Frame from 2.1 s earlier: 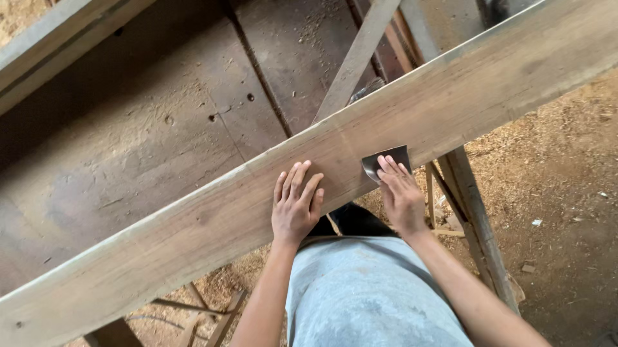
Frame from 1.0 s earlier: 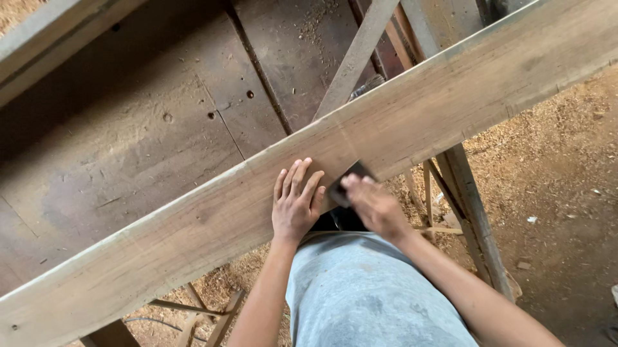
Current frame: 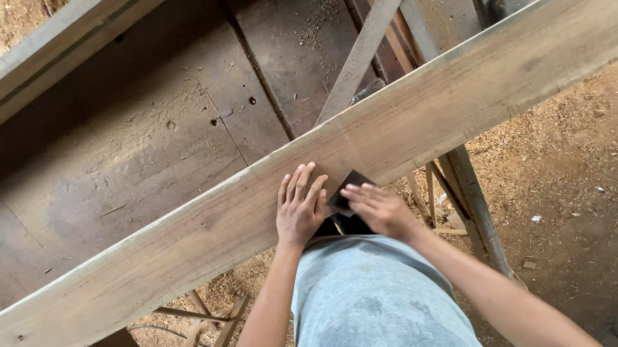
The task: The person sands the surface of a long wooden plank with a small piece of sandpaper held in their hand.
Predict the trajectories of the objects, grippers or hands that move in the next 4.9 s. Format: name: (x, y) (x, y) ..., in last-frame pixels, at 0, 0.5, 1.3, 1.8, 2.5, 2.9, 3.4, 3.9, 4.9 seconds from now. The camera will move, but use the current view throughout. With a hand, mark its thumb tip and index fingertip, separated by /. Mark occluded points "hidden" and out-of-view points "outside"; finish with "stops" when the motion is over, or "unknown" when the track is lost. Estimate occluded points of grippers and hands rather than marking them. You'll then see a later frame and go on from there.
small dark piece of sandpaper: (351, 192) (371, 166) (353, 189) (368, 164) (353, 173) (350, 170) (359, 158) (337, 173) (340, 134)
left hand: (323, 191)/(324, 175) (323, 194)/(325, 176) (322, 193)/(326, 175) (322, 194)/(326, 176) (320, 185)/(320, 176) (317, 182)/(316, 172) (314, 185)/(314, 176) (313, 187)/(312, 177) (311, 187)/(310, 180)
right hand: (361, 196)/(353, 189) (368, 191)/(361, 180) (359, 194)/(353, 186) (362, 185)/(359, 178) (358, 185)/(356, 183) (353, 186)/(353, 181) (352, 171)/(354, 162) (344, 178)/(340, 170) (339, 150)/(336, 141)

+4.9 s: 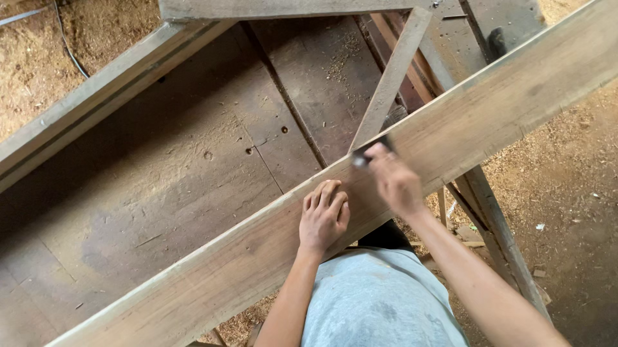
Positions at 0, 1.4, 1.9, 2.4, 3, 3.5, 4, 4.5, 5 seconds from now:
small dark piece of sandpaper: (373, 152) (376, 177) (406, 171) (386, 175) (397, 194) (399, 182) (375, 189) (386, 200) (397, 191)
left hand: (346, 204)/(344, 197) (348, 197)/(344, 182) (349, 197)/(345, 182) (349, 198)/(345, 184) (347, 198)/(345, 183) (346, 198)/(342, 183) (342, 199)/(340, 184) (337, 205)/(336, 190) (333, 205)/(332, 192)
right hand: (372, 167)/(368, 159) (387, 181)/(382, 176) (397, 191)/(393, 179) (392, 198)/(389, 188) (389, 197)/(387, 185) (389, 200)/(387, 191) (385, 207)/(382, 198) (382, 207)/(381, 203) (386, 213)/(383, 205)

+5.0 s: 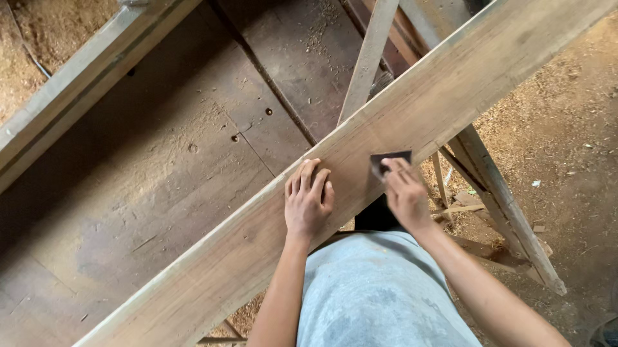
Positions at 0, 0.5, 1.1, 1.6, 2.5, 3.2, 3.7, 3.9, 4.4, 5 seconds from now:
small dark piece of sandpaper: (390, 165) (367, 196) (364, 196) (394, 141) (347, 162) (332, 164) (354, 150) (338, 160) (339, 148) (354, 148)
left hand: (327, 186)/(325, 173) (327, 188)/(326, 174) (325, 188)/(324, 175) (335, 186)/(334, 176) (327, 192)/(321, 181) (317, 205)/(314, 190) (312, 204)/(302, 185) (310, 204)/(302, 185) (308, 207)/(299, 188) (304, 203)/(297, 191)
right hand: (381, 188)/(378, 181) (375, 198)/(371, 194) (371, 201)/(369, 198) (388, 172)/(385, 169) (356, 168)/(351, 164) (338, 172)/(332, 164) (349, 170)/(345, 156) (340, 173)/(332, 162) (338, 159)/(334, 147) (346, 168)/(339, 162)

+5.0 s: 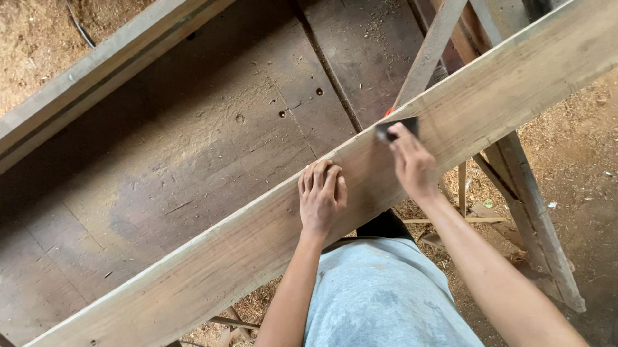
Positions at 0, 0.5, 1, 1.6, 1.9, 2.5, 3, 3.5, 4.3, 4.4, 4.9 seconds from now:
small dark piece of sandpaper: (398, 130) (366, 167) (400, 139) (379, 160) (372, 170) (375, 170) (390, 167) (421, 156) (422, 166) (378, 188) (378, 186)
right hand: (387, 149)/(380, 143) (373, 172)/(369, 161) (391, 161)/(380, 154) (378, 172)/(370, 162) (380, 175)/(372, 166) (388, 174)/(379, 167) (392, 181)/(382, 169) (402, 180)/(398, 170) (403, 183)/(398, 174) (386, 194)/(380, 185) (383, 195)/(377, 188)

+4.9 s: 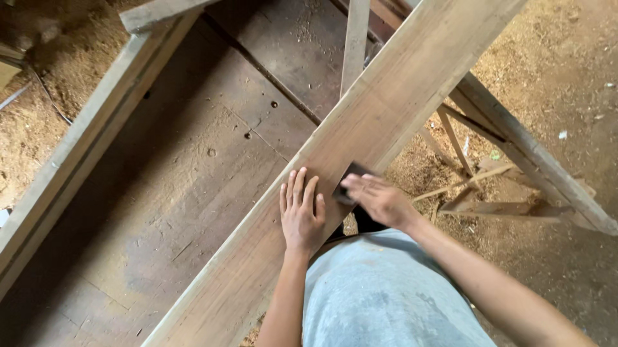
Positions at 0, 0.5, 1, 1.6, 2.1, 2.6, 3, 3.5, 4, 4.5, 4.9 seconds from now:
small dark piece of sandpaper: (354, 183) (386, 151) (386, 158) (378, 175) (358, 188) (341, 199) (357, 174) (334, 191) (350, 149) (322, 183) (327, 181)
left hand: (320, 196)/(314, 176) (341, 187)/(332, 168) (333, 192)/(327, 179) (323, 206)/(321, 193) (315, 208)/(312, 194) (311, 211)/(311, 196) (301, 207)/(294, 192) (308, 206)/(304, 191) (312, 215)/(306, 200) stops
right hand: (362, 190)/(354, 185) (383, 173)/(374, 166) (389, 179)/(382, 169) (365, 186)/(366, 186) (347, 205)/(347, 197) (344, 210)/(340, 203) (346, 199)/(342, 195) (342, 199)/(331, 191) (340, 173)/(336, 169) (332, 191)/(319, 184) (337, 187)/(325, 184)

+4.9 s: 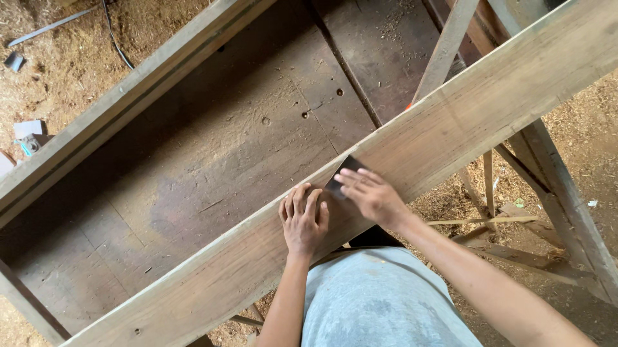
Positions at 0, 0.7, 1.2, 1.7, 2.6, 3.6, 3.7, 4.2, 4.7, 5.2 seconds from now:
small dark piece of sandpaper: (347, 176) (359, 165) (348, 174) (356, 152) (350, 167) (341, 190) (379, 167) (378, 170) (339, 201) (335, 210)
left hand: (323, 204)/(318, 191) (322, 205)/(317, 190) (315, 205)/(315, 188) (310, 206)/(312, 191) (306, 206)/(307, 189) (304, 205)/(304, 193) (302, 204)/(303, 192) (304, 204)/(305, 191) stops
right hand: (355, 186)/(344, 179) (358, 184)/(357, 177) (349, 185)/(345, 175) (341, 172)/(339, 161) (343, 185)/(340, 176) (342, 196)/(338, 189) (357, 186)/(355, 182) (365, 190)/(361, 182) (348, 204)/(343, 191) (346, 212)/(344, 212)

